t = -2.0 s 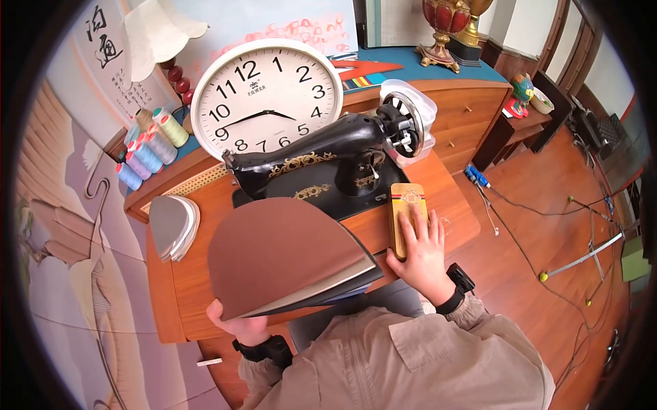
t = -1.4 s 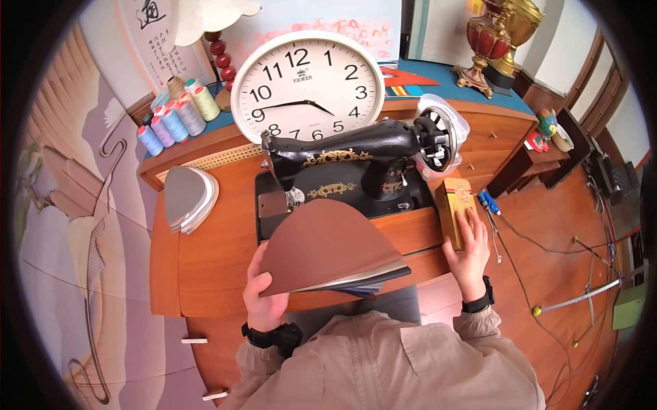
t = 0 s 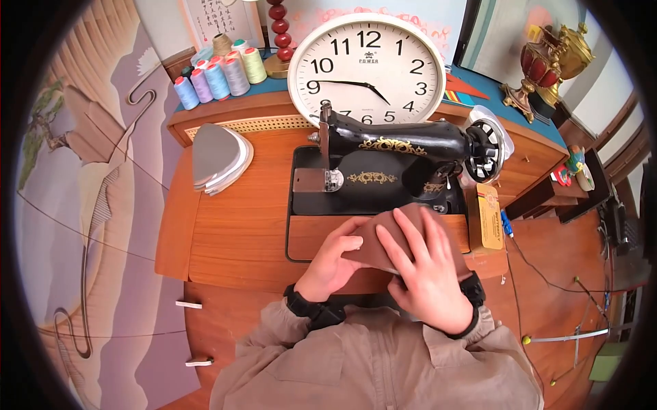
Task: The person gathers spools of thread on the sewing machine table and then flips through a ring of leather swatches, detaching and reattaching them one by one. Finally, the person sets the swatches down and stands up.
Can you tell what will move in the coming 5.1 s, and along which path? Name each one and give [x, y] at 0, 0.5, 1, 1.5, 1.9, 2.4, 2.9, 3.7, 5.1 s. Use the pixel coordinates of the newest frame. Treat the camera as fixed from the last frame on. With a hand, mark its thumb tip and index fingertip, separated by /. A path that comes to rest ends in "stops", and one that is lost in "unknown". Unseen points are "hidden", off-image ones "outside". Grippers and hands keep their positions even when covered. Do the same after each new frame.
ring of leather swatches: [395, 244] [389, 248] [412, 249] [427, 243] [402, 243] [394, 252] [372, 254] [372, 253] [366, 255]
left hand: [356, 236]/[374, 220] [334, 238]/[349, 237] [394, 277]/[392, 230] [403, 281]/[407, 233] [365, 250]/[369, 243] [338, 253]/[338, 255] [330, 275]/[318, 278] [323, 268]/[314, 268] [312, 272]/[312, 272]
right hand: [402, 278]/[383, 229] [379, 273]/[381, 227] [411, 272]/[422, 223] [426, 274]/[449, 219] [408, 273]/[415, 227] [360, 273]/[357, 250] [343, 284]/[345, 277] [336, 274]/[335, 265] [328, 275]/[324, 269]

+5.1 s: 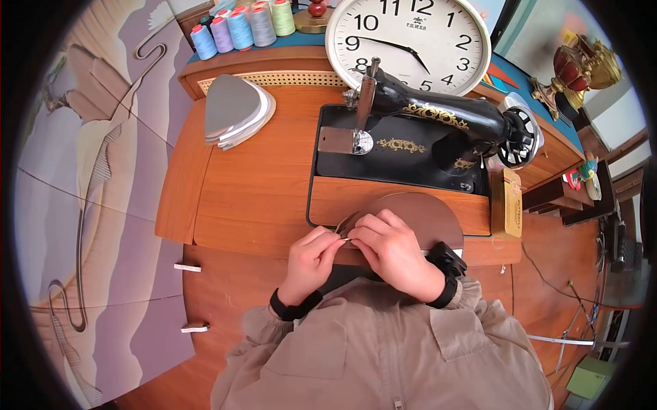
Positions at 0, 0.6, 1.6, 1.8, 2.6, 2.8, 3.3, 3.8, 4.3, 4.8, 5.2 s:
ring of leather swatches: [400, 225] [398, 226] [397, 224] [415, 217] [441, 238] [445, 261] [424, 273] [403, 264] [405, 266] [426, 273] [413, 271]
reddish-brown leather swatches: hidden hidden hidden hidden hidden hidden [461, 226] [458, 181] [474, 217] stops
gray leather swatches: hidden hidden hidden hidden hidden hidden hidden hidden hidden [446, 231] [514, 182]
left hand: [338, 240]/[338, 240] [341, 243]/[339, 240] [327, 207]/[331, 212] [353, 204]/[359, 201] [427, 215]/[421, 201] [434, 231]/[426, 216] [407, 240]/[400, 225] [375, 227]/[373, 219] [386, 226]/[384, 216] [408, 233]/[405, 221] [387, 234]/[385, 226]
right hand: [359, 245]/[355, 237] [359, 245]/[356, 238] [387, 243]/[391, 201] [410, 231]/[429, 188] [436, 254]/[449, 205] [460, 249]/[450, 217] [455, 240]/[458, 205] [467, 205]/[473, 171] [414, 258]/[403, 234] [457, 238]/[455, 212] [518, 207]/[530, 177]

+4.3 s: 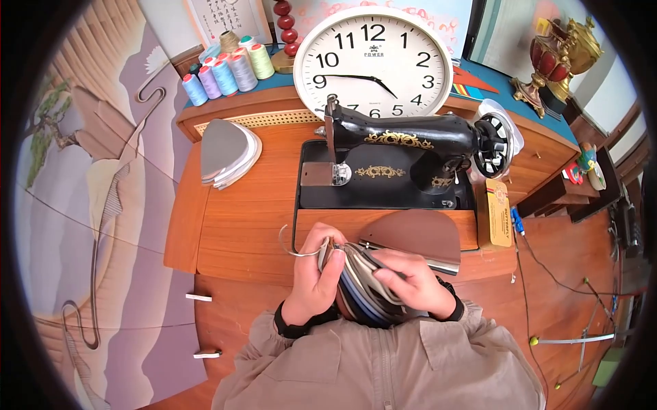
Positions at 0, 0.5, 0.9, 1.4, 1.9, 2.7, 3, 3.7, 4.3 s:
ring of leather swatches: [364, 286] [382, 292] [372, 291] [355, 291] [365, 289] [388, 298] [381, 297] [357, 294] [371, 296]
gray leather swatches: hidden [399, 252] [460, 196] [423, 234] [423, 234] [423, 234] [423, 234] hidden hidden
white and beige leather swatches: hidden hidden hidden hidden hidden [408, 254] [455, 243] [403, 240] [403, 240]
left hand: [341, 251]/[342, 242] [360, 256]/[358, 245] [344, 258]/[343, 251] [337, 257]/[338, 249] [346, 258]/[350, 248] [377, 265]/[375, 250] [369, 264]/[369, 254] [337, 258]/[344, 247] [364, 260]/[364, 245]
right hand: [374, 278]/[365, 257] [419, 257]/[409, 233] [481, 219]/[482, 186] [360, 292]/[351, 268] [376, 288]/[364, 265] [422, 260]/[419, 232] [465, 250]/[469, 221] [360, 300]/[354, 265] [416, 256]/[408, 227]

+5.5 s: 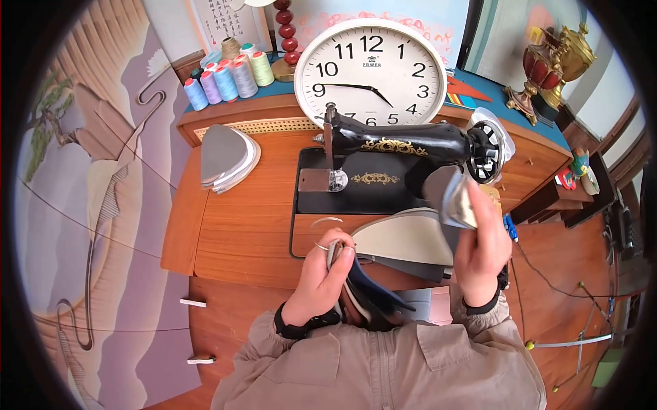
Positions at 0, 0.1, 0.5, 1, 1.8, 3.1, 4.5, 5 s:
ring of leather swatches: [365, 293] [364, 291] [353, 282] [364, 275] [380, 281] [348, 272] [387, 281] [363, 288]
cream and light blue leather swatches: [454, 198] [446, 206] [424, 227] stops
left hand: [347, 249]/[354, 252] [337, 245]/[345, 247] [324, 241]/[342, 236] [335, 239]/[360, 236] [344, 242]/[366, 249] [307, 227]/[317, 245] [355, 220]/[362, 249] [319, 224]/[341, 246]
right hand: [472, 219]/[474, 181] [435, 221]/[429, 189] [357, 286]/[355, 257] [386, 262]/[378, 247] [420, 268]/[412, 247] [384, 263]/[371, 240] [413, 258]/[409, 233] [376, 272]/[379, 258]

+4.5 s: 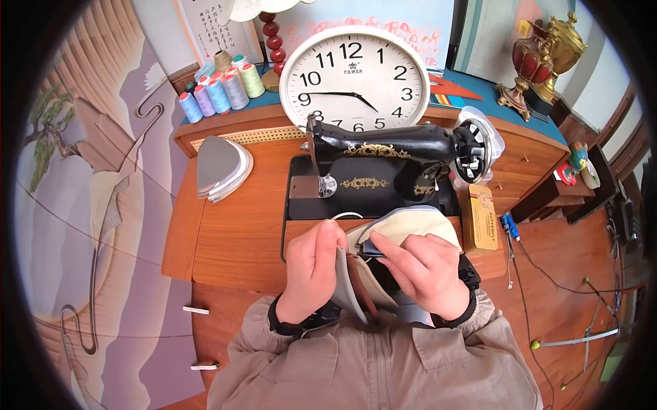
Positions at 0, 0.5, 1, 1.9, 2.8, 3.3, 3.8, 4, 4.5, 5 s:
ring of leather swatches: [361, 282] [339, 289] [328, 280] [345, 277] [357, 287] [338, 289] [322, 297] [315, 295] [327, 287] [346, 278]
navy leather swatches: hidden hidden hidden hidden hidden hidden [354, 301] [350, 287] [449, 213] [417, 225]
left hand: [327, 223]/[338, 251] [293, 227]/[317, 248] [291, 226]/[309, 244] [303, 219]/[325, 247] [324, 220]/[336, 252] [313, 223]/[316, 256] [315, 231]/[311, 268] [317, 232]/[313, 268] [275, 209]/[295, 239] [312, 214]/[331, 239]
right hand: [390, 259]/[380, 234] [354, 274]/[355, 260] [354, 251]/[350, 232] [366, 257]/[368, 243] [363, 261]/[365, 248] [347, 272]/[350, 257] [341, 292]/[340, 285] [338, 269]/[345, 261] [391, 221]/[391, 210] [345, 288]/[345, 264]

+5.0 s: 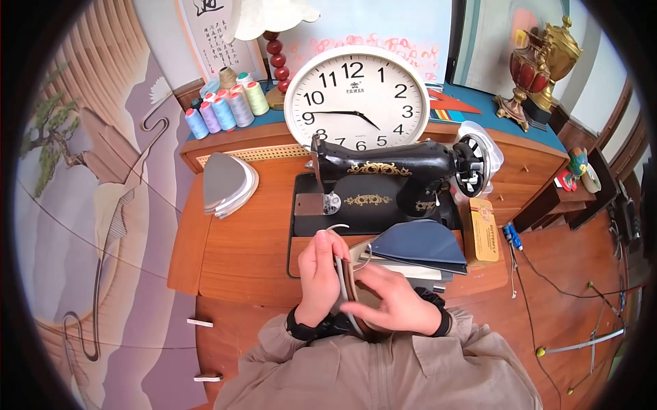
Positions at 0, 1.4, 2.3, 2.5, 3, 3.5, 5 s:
ring of leather swatches: [351, 292] [333, 291] [351, 284] [355, 285] [352, 291] [318, 303] [370, 276]
tan and brown leather swatches: hidden hidden hidden hidden [380, 287] [379, 278] [419, 245]
left hand: [318, 232]/[337, 256] [315, 244]/[308, 271] [313, 232]/[324, 258] [317, 233]/[329, 257] [312, 230]/[326, 254] [307, 237]/[312, 262] [323, 240]/[330, 263]
right hand: [350, 302]/[350, 279] [361, 278]/[341, 257] [379, 265]/[378, 237] [383, 267]/[381, 246] [380, 273]/[375, 260] [388, 254]/[382, 240] [386, 266]/[380, 251]

